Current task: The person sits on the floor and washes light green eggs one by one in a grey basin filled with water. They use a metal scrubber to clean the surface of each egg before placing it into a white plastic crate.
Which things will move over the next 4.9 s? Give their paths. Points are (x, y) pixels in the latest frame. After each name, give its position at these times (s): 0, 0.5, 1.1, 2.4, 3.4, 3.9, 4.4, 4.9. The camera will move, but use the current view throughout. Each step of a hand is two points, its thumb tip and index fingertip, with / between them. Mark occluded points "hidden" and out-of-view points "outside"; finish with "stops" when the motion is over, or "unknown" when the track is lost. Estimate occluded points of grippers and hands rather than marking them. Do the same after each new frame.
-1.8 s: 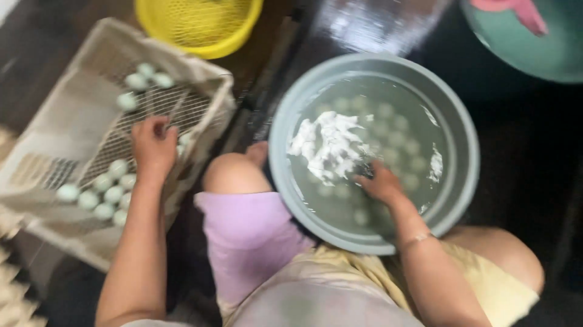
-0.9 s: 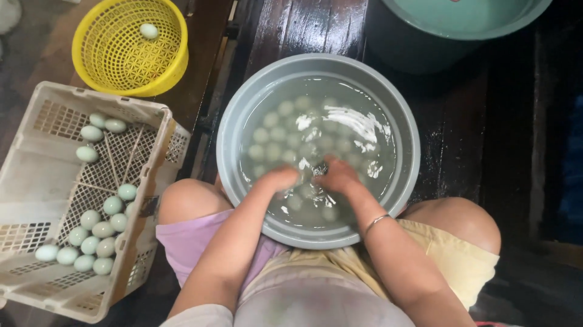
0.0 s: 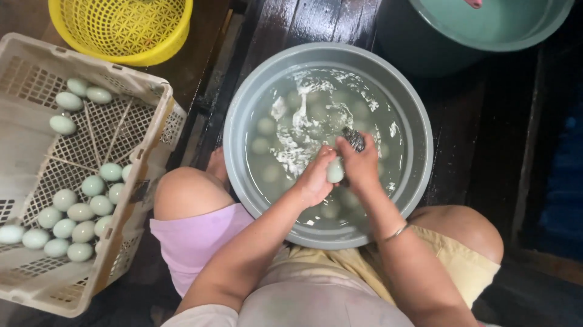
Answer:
metal wire scrubber: (353, 140) (342, 155) (347, 153) (343, 151) (340, 154) (343, 149) (350, 147) (342, 150)
light green egg: (335, 170) (331, 165) (325, 159) hidden hidden (322, 165) stops
left hand: (334, 151)/(336, 156) (328, 146)/(330, 152) (325, 140)/(325, 149) (325, 146)/(335, 154) (327, 147)/(333, 154) (324, 146)/(331, 153) (330, 146)/(335, 152) (324, 148)/(334, 152)
right hand: (338, 139)/(350, 133) (326, 153)/(348, 141) (336, 161)/(349, 147) (328, 152)/(351, 138) (323, 155)/(349, 139) (329, 150)/(352, 135) (336, 150)/(353, 137) (327, 151)/(347, 135)

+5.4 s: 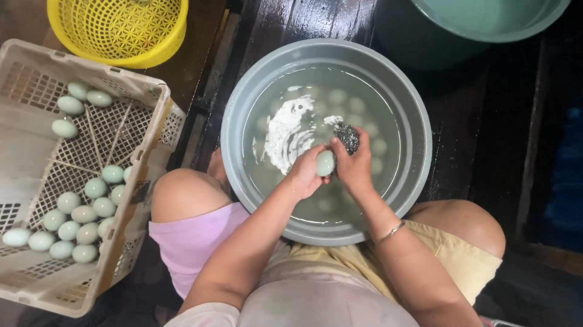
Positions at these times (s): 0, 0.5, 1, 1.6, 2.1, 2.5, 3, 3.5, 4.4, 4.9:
metal wire scrubber: (347, 139) (345, 141) (331, 152) (340, 144) (350, 140) (346, 142) (335, 147) (342, 153) (347, 139) (337, 148)
light green egg: (325, 163) (314, 149) (318, 157) (322, 165) (327, 164) (321, 162) (319, 163) (324, 155) (327, 161) (326, 162)
left hand: (327, 143)/(331, 152) (306, 132)/(319, 140) (324, 140)/(332, 147) (328, 144)/(332, 150) (331, 143)/(337, 148) (323, 143)/(331, 148) (320, 144)/(329, 149) (322, 135)/(332, 144) (327, 140)/(332, 146) (316, 144)/(326, 144)
right hand: (334, 140)/(352, 128) (336, 139)/(349, 124) (316, 150)/(336, 134) (329, 145)/(344, 134) (343, 138)/(358, 127) (338, 140)/(356, 132) (321, 148)/(341, 133) (333, 160)/(343, 145) (337, 139)/(351, 132) (322, 148)/(342, 135)

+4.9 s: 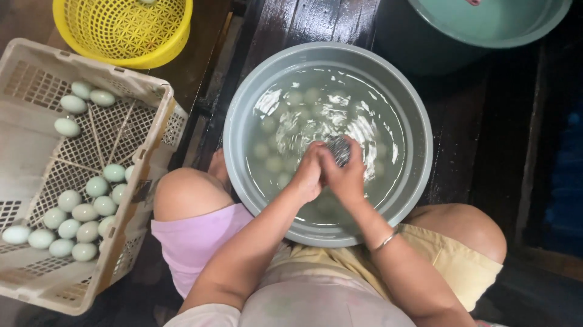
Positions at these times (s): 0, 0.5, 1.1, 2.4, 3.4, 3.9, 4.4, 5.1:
metal wire scrubber: (339, 150) (350, 143) (350, 142) (349, 142) (343, 148) (355, 141) (337, 149) (351, 142)
light green egg: (328, 164) (327, 164) (329, 165) (328, 164) (325, 163) (330, 164) (326, 159) (320, 151)
left hand: (318, 146)/(328, 147) (326, 144)/(330, 147) (320, 145)/(327, 148) (327, 145)/(337, 156) (319, 140)/(332, 150) (319, 141)/(335, 152) (319, 143)/(328, 150) (315, 132)/(324, 145)
right hand: (324, 150)/(344, 137) (335, 141)/(354, 134) (333, 142)/(348, 132) (332, 143)/(347, 134) (328, 149)/(350, 134) (342, 142)/(359, 133) (322, 152)/(343, 135) (337, 143)/(352, 131)

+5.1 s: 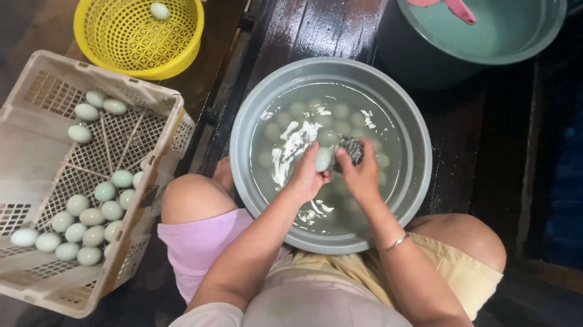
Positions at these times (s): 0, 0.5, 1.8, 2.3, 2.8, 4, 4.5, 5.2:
metal wire scrubber: (353, 151) (336, 160) (346, 157) (346, 156) (356, 148) (349, 158) stops
light green egg: (322, 159) hidden (327, 171) (327, 172) (332, 172) (326, 172) stops
left hand: (318, 141)/(326, 154) (329, 152)/(339, 157) (329, 150)/(338, 160) (329, 149)/(338, 157) (332, 153)/(339, 164) (329, 151)/(335, 159) stops
right hand: (339, 151)/(354, 141) (322, 158)/(342, 145) (332, 156)/(355, 143) (330, 153)/(352, 141) (341, 148)/(362, 138) (336, 156)/(356, 145) stops

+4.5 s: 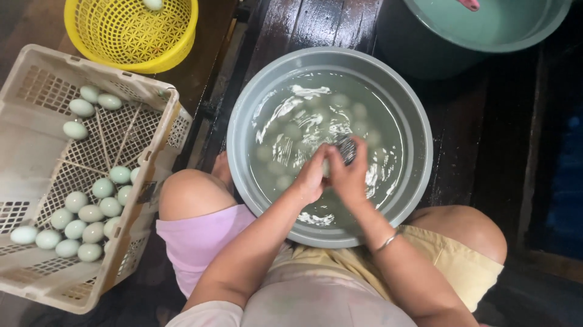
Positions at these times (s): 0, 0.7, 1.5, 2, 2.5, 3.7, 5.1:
metal wire scrubber: (345, 149) (344, 149) (341, 163) (348, 144) (335, 155) (350, 144) (340, 148)
right hand: (333, 147)/(353, 135) (331, 150)/(351, 137) (336, 175)/(344, 162) (339, 142)/(347, 134) (320, 156)/(343, 138) (337, 145)/(357, 132) (330, 147)/(343, 134)

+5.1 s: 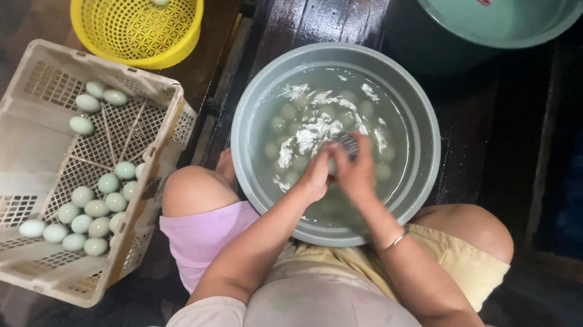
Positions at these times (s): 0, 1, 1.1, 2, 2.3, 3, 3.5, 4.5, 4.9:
metal wire scrubber: (346, 145) (356, 141) (339, 152) (334, 152) (349, 147) (338, 150) (357, 138) (337, 152) (350, 146)
left hand: (335, 144)/(341, 146) (333, 143)/(340, 149) (329, 147)/(339, 146) (312, 133)/(328, 139) (320, 138)/(338, 148) (323, 134)/(341, 141) (322, 139)/(339, 148) (328, 146)/(336, 154) (331, 144)/(336, 150)
right hand: (336, 144)/(349, 130) (344, 140)/(362, 129) (327, 153)/(346, 138) (322, 157)/(337, 138) (336, 147)/(355, 133) (322, 155)/(342, 134) (341, 140)/(362, 124) (327, 150)/(347, 133) (338, 145)/(354, 134)

